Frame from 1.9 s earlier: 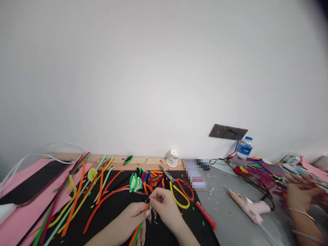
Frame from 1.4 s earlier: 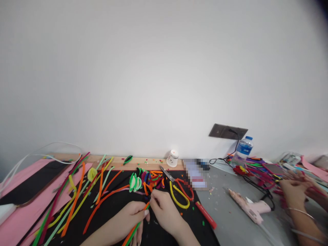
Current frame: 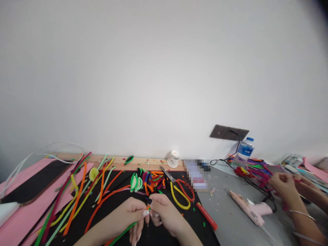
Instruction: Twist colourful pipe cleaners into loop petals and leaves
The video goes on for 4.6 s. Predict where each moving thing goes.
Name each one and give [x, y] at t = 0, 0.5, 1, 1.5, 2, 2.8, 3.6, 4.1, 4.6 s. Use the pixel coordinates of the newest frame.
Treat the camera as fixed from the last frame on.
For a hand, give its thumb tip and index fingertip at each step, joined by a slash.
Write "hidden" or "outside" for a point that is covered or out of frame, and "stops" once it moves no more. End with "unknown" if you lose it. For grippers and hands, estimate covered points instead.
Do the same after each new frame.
orange and green pipe cleaner pair: [127, 230] [128, 229] [131, 225] [133, 224] [133, 223] [133, 225] [131, 223] stops
left hand: [150, 209]/[149, 223] [151, 208]/[149, 223] [150, 205]/[149, 220] [150, 206]/[143, 221] [149, 207]/[143, 219] [150, 208]/[146, 222] [149, 205]/[149, 215] stops
right hand: [148, 202]/[155, 210] [149, 200]/[153, 209] [151, 199]/[156, 206] [152, 196]/[154, 198] [152, 193]/[155, 195] [149, 201]/[151, 205] stops

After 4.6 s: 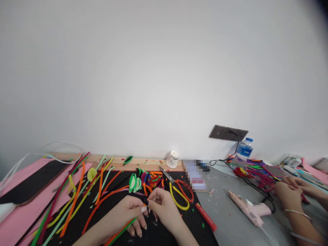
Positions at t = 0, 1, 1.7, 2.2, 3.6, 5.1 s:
orange and green pipe cleaner pair: [129, 223] [132, 221] [131, 222] [131, 225] [139, 222] [142, 219]
left hand: [149, 206]/[147, 216] [147, 200]/[149, 215] [148, 205]/[148, 217] [149, 209]/[148, 220] [150, 207]/[150, 219] [150, 214]/[150, 226]
right hand: [148, 203]/[149, 203] [152, 196]/[152, 202] [150, 198]/[152, 205] [149, 199]/[152, 206] [148, 195]/[150, 207] [151, 192]/[154, 199]

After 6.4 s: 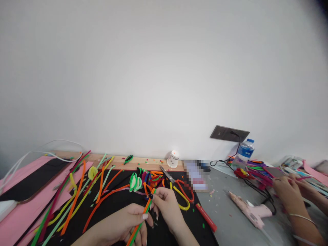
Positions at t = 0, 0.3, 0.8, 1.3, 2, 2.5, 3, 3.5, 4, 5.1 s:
orange and green pipe cleaner pair: [142, 218] [143, 218] [136, 214] [137, 200] [135, 202] [134, 204] [135, 205] [135, 208] stops
left hand: [150, 211]/[151, 224] [150, 212]/[151, 225] [149, 202]/[144, 210] [140, 187]/[137, 193] [140, 189]/[141, 184] [140, 187]/[141, 183] [142, 191]/[145, 185] [142, 191]/[145, 190] [141, 186]/[144, 182] [141, 187]/[144, 180]
right hand: [150, 193]/[153, 202] [149, 194]/[154, 202] [153, 193]/[153, 197] [143, 207]/[142, 214] [135, 215]/[134, 221] [141, 208]/[137, 214] [142, 213]/[137, 220] [141, 214]/[137, 222] [138, 215]/[137, 213] [135, 216]/[132, 228]

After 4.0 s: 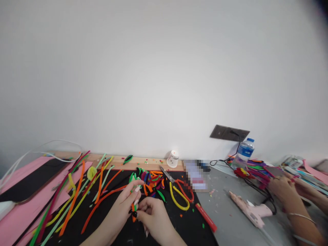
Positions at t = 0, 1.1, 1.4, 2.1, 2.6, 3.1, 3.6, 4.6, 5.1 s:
orange and green pipe cleaner pair: [134, 208] [135, 210] [138, 205] [139, 200] [139, 200] [140, 197] [142, 194] [145, 189] [145, 189]
left hand: [140, 186]/[144, 182] [141, 188]/[144, 180] [143, 188]/[144, 181] [144, 189]/[148, 191] [142, 188]/[146, 184] [140, 189]/[144, 185] [139, 190]/[140, 188] [115, 175]/[118, 170] unknown
right hand: [138, 216]/[137, 213] [134, 216]/[132, 228] [137, 211]/[132, 222] [141, 207]/[139, 220] [141, 208]/[137, 220] [147, 207]/[144, 218] [149, 202]/[148, 213] [152, 197]/[150, 210] [152, 198]/[150, 210]

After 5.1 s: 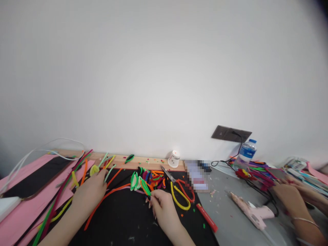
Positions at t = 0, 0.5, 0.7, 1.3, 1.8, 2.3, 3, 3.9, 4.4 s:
orange and green pipe cleaner pair: [146, 188] [146, 188] [146, 187] [143, 196] [145, 198] [153, 217] [152, 212] [153, 215] [153, 215]
mint green pipe cleaner: hidden hidden [119, 171] [139, 181] [144, 187] [152, 202] stops
right hand: [153, 197]/[151, 209] [152, 197]/[151, 209] [151, 197]/[151, 209] [144, 203]/[144, 216] [160, 183]/[156, 193] [160, 186]/[166, 197] [157, 190]/[158, 202] [159, 190]/[161, 199] [157, 190]/[162, 197]

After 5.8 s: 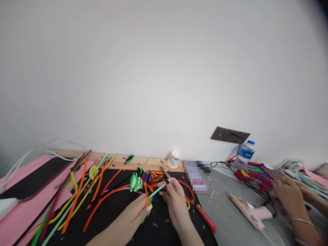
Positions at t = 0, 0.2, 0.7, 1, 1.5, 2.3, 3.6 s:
orange and green pipe cleaner pair: [148, 204] [144, 198] [140, 189] [143, 192] [143, 196] hidden hidden
mint green pipe cleaner: [155, 192] [160, 194] [164, 209] [150, 192] [148, 199] [141, 196] [145, 208]
left hand: [153, 204]/[159, 205] [148, 198]/[152, 203] [144, 189]/[146, 197] [146, 193]/[147, 200] [147, 195]/[153, 193] [150, 195]/[157, 195] [149, 208]/[153, 221]
right hand: [168, 181]/[168, 185] [176, 178]/[177, 182] [155, 193]/[153, 194] [154, 198]/[152, 191] [149, 205]/[152, 198] [145, 204]/[151, 199] [148, 200]/[151, 203]

